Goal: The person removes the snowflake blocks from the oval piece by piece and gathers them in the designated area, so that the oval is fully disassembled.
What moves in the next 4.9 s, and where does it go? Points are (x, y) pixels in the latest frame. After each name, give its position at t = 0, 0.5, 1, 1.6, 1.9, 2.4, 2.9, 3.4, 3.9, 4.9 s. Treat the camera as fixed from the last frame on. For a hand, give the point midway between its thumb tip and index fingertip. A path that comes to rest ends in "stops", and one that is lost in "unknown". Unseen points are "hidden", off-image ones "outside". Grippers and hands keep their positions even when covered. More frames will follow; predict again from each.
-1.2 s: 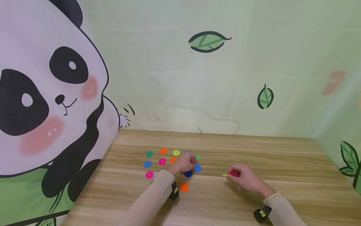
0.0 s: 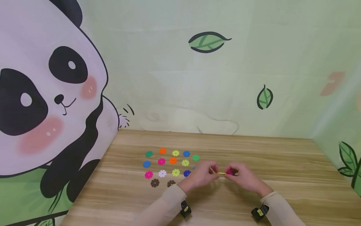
yellow snowflake block: (221, 173) (220, 173) (220, 173) (218, 173) (218, 172) (201, 169) (199, 181) (199, 183) stops
pink snowflake block: (229, 171) (226, 174) (224, 174) (223, 174) (224, 174) (227, 173) (228, 173) (228, 174) (227, 173) (221, 174)
left hand: (214, 170) (214, 169) (217, 170) (214, 170) (213, 170) (200, 165) (197, 175) (196, 177) (199, 175) (213, 169)

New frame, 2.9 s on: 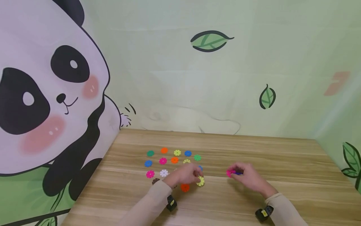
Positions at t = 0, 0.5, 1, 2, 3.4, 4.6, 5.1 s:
pink snowflake block: (230, 173) (229, 174) (228, 173) (222, 174) (208, 166) (209, 169) (210, 171)
dark blue snowflake block: (238, 173) (237, 174) (236, 173) (231, 174) stops
left hand: (198, 175) (197, 177) (200, 174) (215, 169) (206, 162) stops

